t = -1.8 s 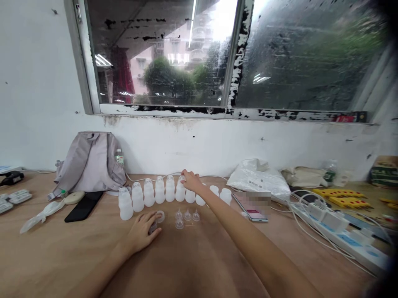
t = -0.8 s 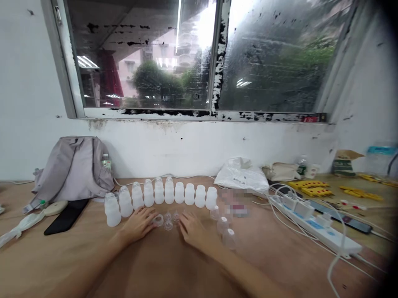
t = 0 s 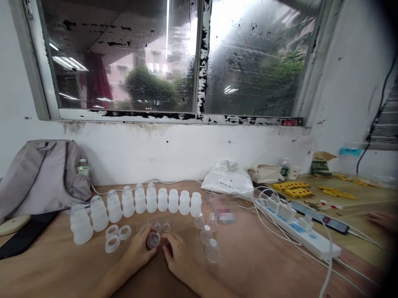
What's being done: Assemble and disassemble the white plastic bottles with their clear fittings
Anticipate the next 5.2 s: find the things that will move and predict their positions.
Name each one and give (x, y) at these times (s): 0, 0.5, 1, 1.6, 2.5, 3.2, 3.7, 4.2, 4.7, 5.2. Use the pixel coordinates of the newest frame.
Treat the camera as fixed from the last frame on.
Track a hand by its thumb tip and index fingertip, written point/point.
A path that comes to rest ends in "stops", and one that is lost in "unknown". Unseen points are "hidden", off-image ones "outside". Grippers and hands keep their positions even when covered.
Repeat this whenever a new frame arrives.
white plastic bottle: (162, 199) (162, 199) (162, 199) (162, 199) (162, 199) (163, 199) (157, 218) (155, 241) (161, 243) (161, 242)
translucent screw ring: (153, 240) (166, 242) (171, 239) (166, 237) (172, 237) (176, 235) (171, 227) (175, 224) (170, 230) (170, 231)
clear bottle nipple: (162, 239) (165, 241) (171, 237) (166, 235) (171, 235) (175, 232) (166, 227) (178, 221) (174, 224) (174, 226)
left hand: (155, 244)/(157, 235) (169, 249)/(172, 234) (172, 250)/(172, 233) (166, 232)/(165, 232) (172, 242)/(171, 237) (165, 198)/(163, 192) (161, 212)/(163, 207) (167, 234)/(166, 219) (173, 248)/(169, 237) (171, 246)/(168, 236)
right hand: (167, 249)/(159, 241) (173, 241)/(168, 238) (172, 224)/(174, 235) (167, 231)/(168, 231) (177, 237)/(173, 233) (179, 235)/(171, 230) (179, 224)/(173, 215) (181, 220)/(178, 215) (176, 224)/(177, 218) (177, 221)/(178, 221)

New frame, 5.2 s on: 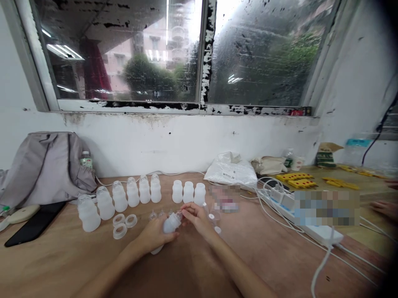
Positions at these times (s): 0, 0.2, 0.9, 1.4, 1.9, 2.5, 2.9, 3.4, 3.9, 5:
white plastic bottle: (166, 230) (166, 230) (168, 231) (169, 233) (170, 234) (175, 234) (175, 234) (174, 236) (176, 236) (164, 230)
translucent screw ring: (175, 219) (175, 220) (176, 223) (177, 226) (178, 228) (181, 229) (183, 229) (182, 230) (185, 231) (171, 220)
clear bottle nipple: (179, 215) (179, 216) (180, 219) (181, 222) (184, 223) (187, 225) (190, 226) (187, 227) (190, 229) hidden
clear dome cap: (218, 232) (218, 232) (218, 232) (218, 232) (218, 232) (218, 232) (214, 239) (189, 225) (185, 230) (170, 217)
left hand: (177, 233)/(173, 224) (177, 233)/(174, 224) (178, 239)/(177, 221) (178, 242)/(178, 224) (177, 242)/(174, 231) (179, 241)/(174, 228) (178, 247)/(177, 227) (175, 247)/(177, 232) (175, 249)/(178, 231) (169, 236)/(168, 219)
right hand: (182, 210)/(182, 210) (182, 211)/(181, 211) (181, 211)/(186, 220) (180, 213)/(187, 225) (174, 225)/(176, 227) (181, 221)/(181, 216) (213, 232)/(216, 231) (198, 223)/(196, 217) (191, 224)/(190, 224) (170, 216)/(172, 217)

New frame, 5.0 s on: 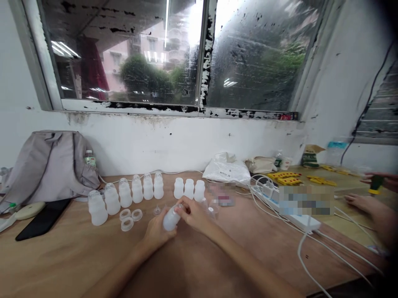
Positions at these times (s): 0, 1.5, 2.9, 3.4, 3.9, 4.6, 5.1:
white plastic bottle: (170, 221) (162, 199) (169, 188) stops
translucent screw ring: (175, 213) (167, 187) (169, 178) stops
clear dome cap: (178, 208) (168, 182) (169, 175) stops
translucent screw ring: (137, 215) (137, 215) hidden (161, 220) (168, 219) (176, 216) (182, 210)
left hand: (174, 227)/(173, 212) (157, 212)/(149, 196) (148, 212)/(146, 205) (165, 223)/(161, 210) (172, 227)/(168, 211) (172, 207)/(171, 208) (177, 232)/(180, 208)
right hand: (176, 208)/(177, 209) (168, 182)/(169, 178) (171, 178)/(170, 173) (176, 213)/(174, 210) (178, 218)/(172, 214) (178, 216)/(175, 215) (183, 210)/(182, 206)

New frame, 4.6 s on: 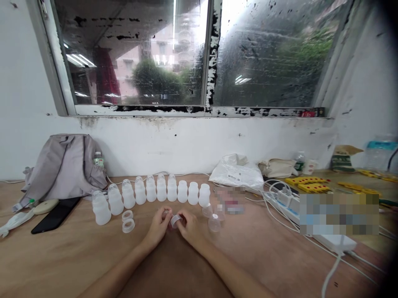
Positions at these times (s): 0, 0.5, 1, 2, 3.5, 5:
white plastic bottle: (182, 191) (182, 191) (182, 191) (182, 191) (178, 220) (179, 235)
translucent screw ring: (176, 221) (183, 215) (180, 218) (176, 221) (166, 215) (167, 216)
clear bottle nipple: (175, 219) (182, 214) (179, 217) (174, 220) (161, 213) (163, 208)
left hand: (172, 211)/(172, 212) (177, 239)/(181, 213) (177, 226)/(179, 213) (174, 218)/(175, 219) (165, 211)/(165, 216) (162, 211)/(170, 208)
right hand: (179, 220)/(176, 220) (185, 215)/(184, 210) (182, 217)/(181, 213) (178, 220)/(175, 215) (181, 226)/(176, 209) (173, 229)/(167, 234)

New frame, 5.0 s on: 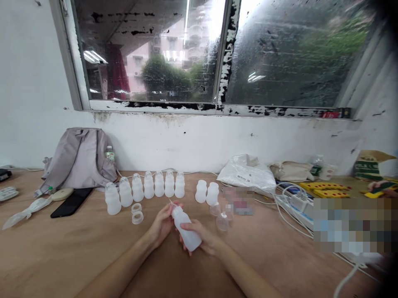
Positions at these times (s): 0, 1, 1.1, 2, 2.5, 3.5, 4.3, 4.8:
white plastic bottle: (188, 231) (179, 230) (181, 236) (172, 225) (176, 231) (178, 233) stops
translucent screw ring: (176, 211) (171, 219) (171, 218) (171, 206) (178, 211) (182, 214) (182, 218) (183, 215)
clear bottle nipple: (172, 204) (164, 211) (164, 211) (171, 199) (179, 204) (184, 207) stops
clear dome cap: (222, 221) (222, 221) (222, 221) (222, 221) (222, 221) (190, 198) (184, 208) (184, 208)
left hand: (172, 206)/(179, 203) (178, 215)/(179, 213) (177, 217)/(179, 215) (171, 206)/(179, 209) (176, 212)/(183, 217) (191, 231)/(187, 221) stops
right hand: (182, 224)/(176, 228) (175, 236)/(177, 230) (173, 236)/(177, 238) (195, 208)/(193, 215) (220, 211)/(219, 213) (192, 190)/(196, 198) (182, 199)/(188, 203) (182, 201)/(183, 205)

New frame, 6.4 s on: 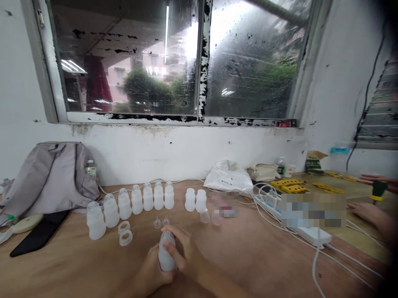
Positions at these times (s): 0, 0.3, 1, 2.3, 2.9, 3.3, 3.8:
white plastic bottle: (167, 257) (168, 258) (169, 256) (180, 198) stops
translucent screw ring: (167, 243) (168, 245) (168, 241) (181, 189) stops
clear bottle nipple: (167, 237) (168, 239) (169, 234) (181, 184) stops
clear dome cap: (167, 238) (168, 240) (168, 236) (181, 185) stops
right hand: (166, 245)/(161, 235) (163, 262)/(164, 242) (164, 273)/(166, 230) (179, 189)/(181, 182) (180, 186)/(182, 179) (169, 223)/(166, 216) (173, 231)/(172, 227)

